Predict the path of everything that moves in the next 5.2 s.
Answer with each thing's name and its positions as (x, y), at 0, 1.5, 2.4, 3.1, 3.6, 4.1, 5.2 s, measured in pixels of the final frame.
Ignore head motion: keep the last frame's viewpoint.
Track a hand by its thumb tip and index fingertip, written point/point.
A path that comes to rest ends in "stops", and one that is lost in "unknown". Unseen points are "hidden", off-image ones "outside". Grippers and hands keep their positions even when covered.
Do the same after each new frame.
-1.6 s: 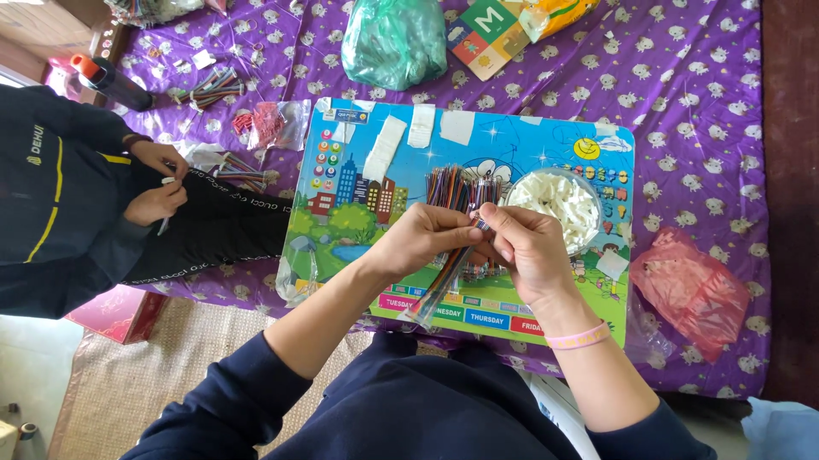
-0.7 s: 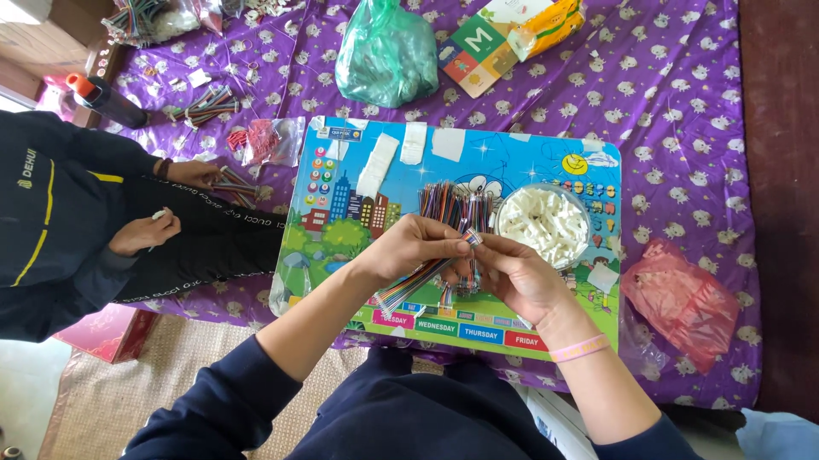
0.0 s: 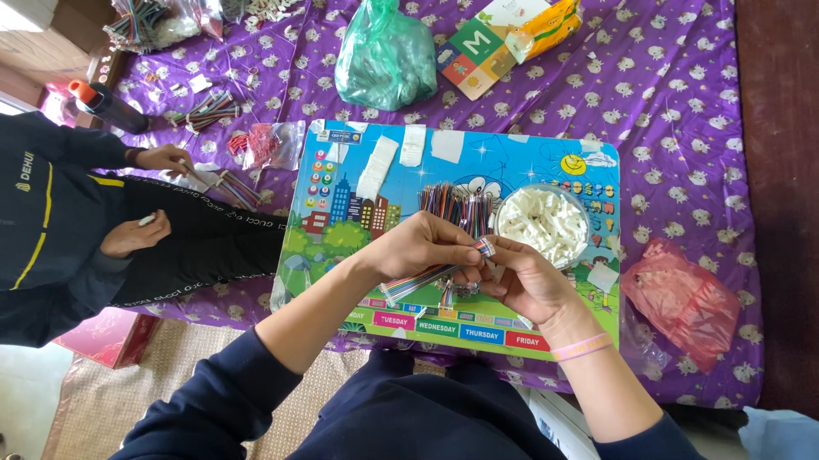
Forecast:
multicolored ribbon cable: (433, 272) (406, 273) stops
left hand: (480, 259)/(483, 263) (463, 273)/(465, 275) (464, 274)/(463, 277) (463, 274)/(462, 277) (466, 273)/(464, 275) (461, 276)/(461, 280) (461, 274)/(468, 283)
right hand: (482, 248)/(475, 249) (486, 260)/(476, 248) (482, 263)/(475, 253) (479, 266)/(475, 259) stops

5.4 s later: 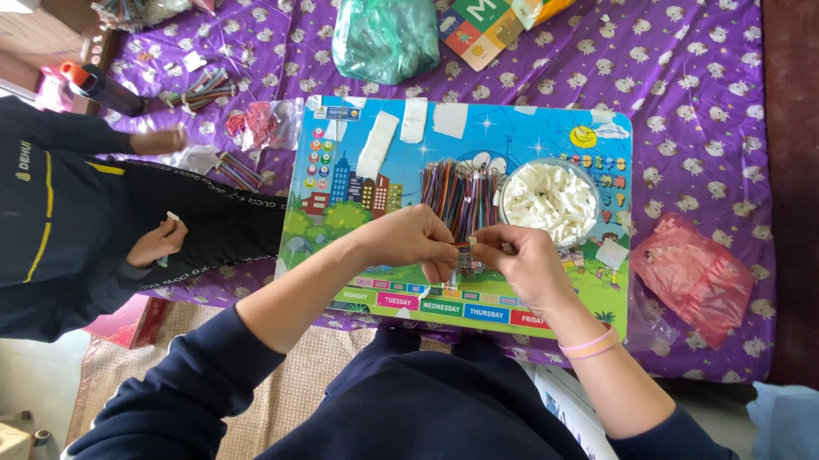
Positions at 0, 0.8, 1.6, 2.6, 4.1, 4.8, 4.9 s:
multicolored ribbon cable: (412, 257) (414, 252) hidden (335, 227) stops
multicolored ribbon cable: hidden hidden hidden (439, 194) (440, 257) (441, 267) (441, 268)
small white plastic connector: (472, 241) (468, 241) (418, 217) (372, 205) stops
left hand: (457, 255)/(456, 269) (454, 244)/(457, 255) (412, 234)/(412, 234) (457, 239)/(463, 242) (466, 198)/(474, 212) (477, 229)/(477, 236) (481, 230)/(478, 238)
right hand: (470, 246)/(467, 240) (466, 247)/(464, 242) (485, 227)/(479, 228) (457, 242)/(453, 247) (473, 234)/(475, 263) (468, 199)/(465, 212) (472, 202)/(471, 210)

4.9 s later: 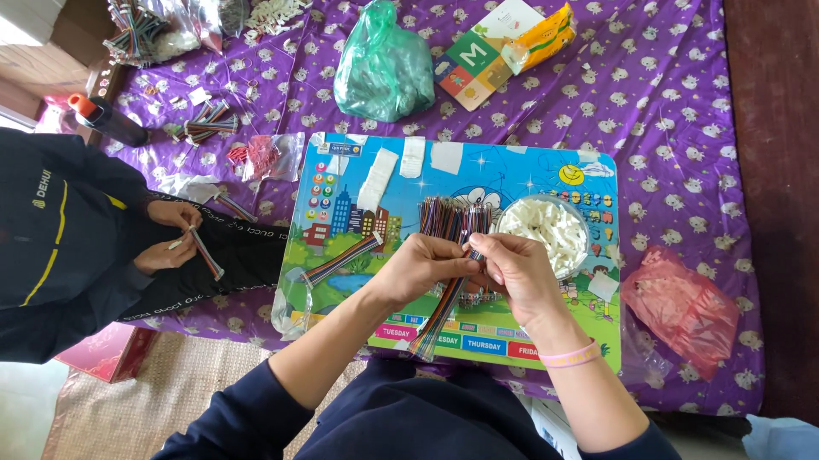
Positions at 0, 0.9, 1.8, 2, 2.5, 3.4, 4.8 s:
multicolored ribbon cable: (445, 300) (436, 303) (431, 299) (426, 288) (425, 296) (412, 289) (408, 287)
small white plastic connector: hidden hidden hidden (494, 273) (489, 274) (479, 276) (474, 278)
left hand: (484, 264)/(481, 272) (472, 265)/(471, 271) (472, 262)/(475, 269) (461, 254)/(465, 257) (473, 279)/(475, 283) (466, 289)/(468, 291) (457, 291)/(458, 291)
right hand: (475, 237)/(474, 245) (477, 248)/(470, 252) (474, 238)/(469, 250) (488, 243)/(475, 237) (485, 268)/(476, 250) (488, 278)/(478, 269) (482, 280)/(473, 270)

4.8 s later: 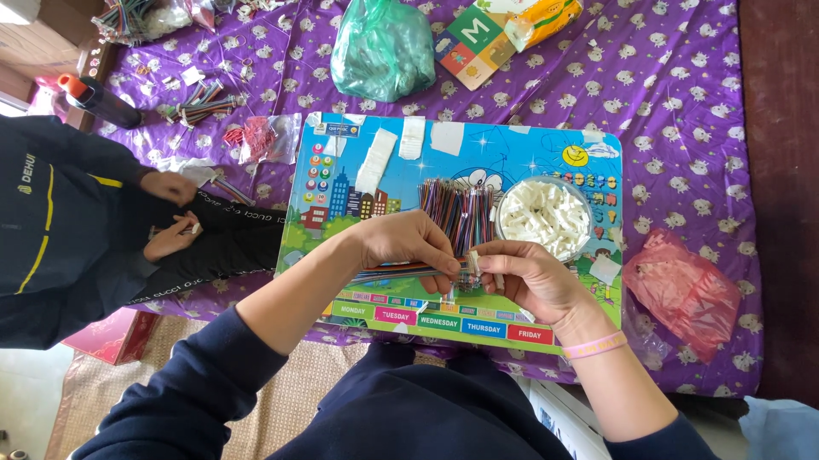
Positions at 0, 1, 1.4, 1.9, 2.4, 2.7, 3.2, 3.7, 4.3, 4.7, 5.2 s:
multicolored ribbon cable: (407, 271) (404, 275) (399, 277) (400, 276) (400, 285) (402, 292) (402, 288) (407, 284) (411, 281) (418, 276) (427, 264)
left hand: (456, 274)/(457, 274) (456, 276)/(455, 278) (451, 283)/(452, 283) (454, 281)/(452, 282) (452, 285)/(451, 286) (457, 282)/(454, 287) (446, 280)/(449, 292) (451, 273)/(455, 287) (460, 265)/(458, 282) (455, 275)/(456, 288) (458, 266)/(445, 279)
right hand: (482, 264)/(473, 253) (478, 264)/(471, 255) (471, 270)/(464, 259) (471, 270)/(465, 263) (466, 274)/(462, 265) (468, 271)/(465, 265) (463, 274)/(457, 272) (466, 276)/(464, 273) (473, 273)/(470, 269) (465, 275)/(460, 272) (468, 264)/(467, 259)

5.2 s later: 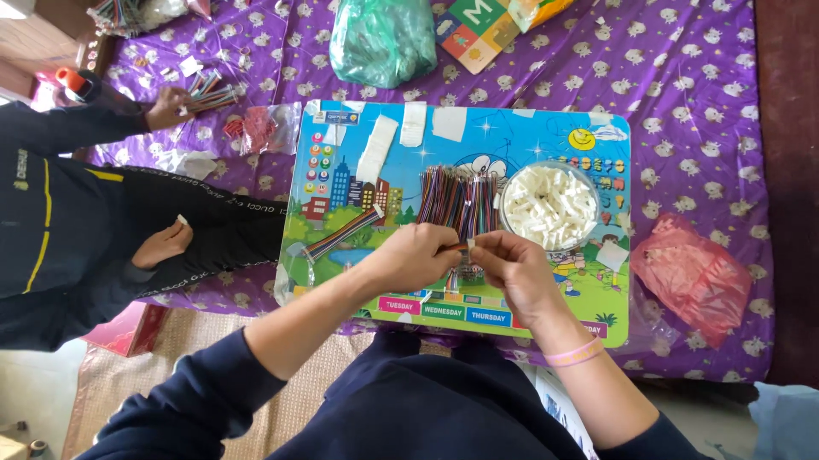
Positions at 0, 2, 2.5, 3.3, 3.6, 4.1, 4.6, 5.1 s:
multicolored ribbon cable: (429, 253) (353, 238) hidden hidden hidden hidden hidden hidden
multicolored ribbon cable: hidden (433, 220) (461, 221) (441, 215) (442, 265) (448, 277) (444, 281) (441, 285)
left hand: (460, 254)/(447, 268) (427, 241)/(423, 236) (462, 251)/(453, 220) (449, 195)/(459, 204) (468, 205)/(472, 218) (480, 247)/(479, 253) (477, 246)/(477, 251) (476, 252)/(472, 257)

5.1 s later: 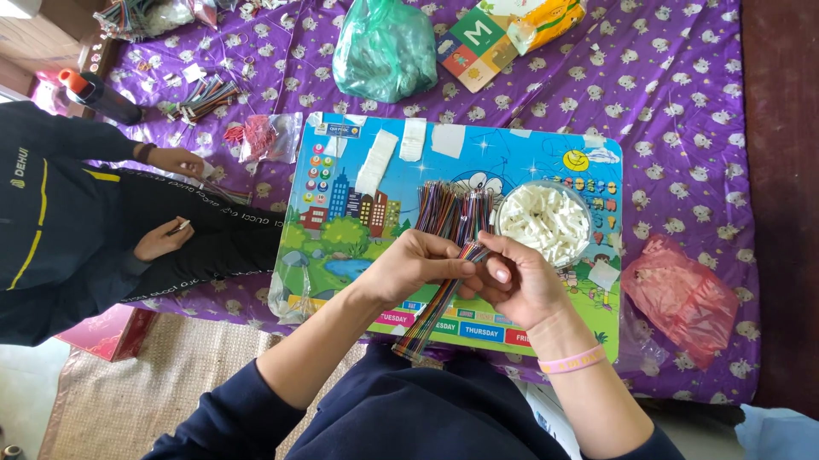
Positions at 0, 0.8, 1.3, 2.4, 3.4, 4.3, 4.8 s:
multicolored ribbon cable: (439, 300) (434, 297) (422, 282) (411, 297) (406, 285) (405, 280) (405, 293)
left hand: (474, 269)/(470, 274) (475, 258)/(476, 265) (463, 247)/(464, 250) (466, 285)/(469, 289) (462, 285)/(464, 287) (465, 283)/(463, 284) (466, 285)/(463, 292)
right hand: (481, 231)/(502, 270) (485, 223)/(488, 283) (494, 251)/(475, 221) (475, 280)/(466, 266) (488, 273)/(477, 260) (483, 274)/(472, 261) (477, 276)/(474, 269)

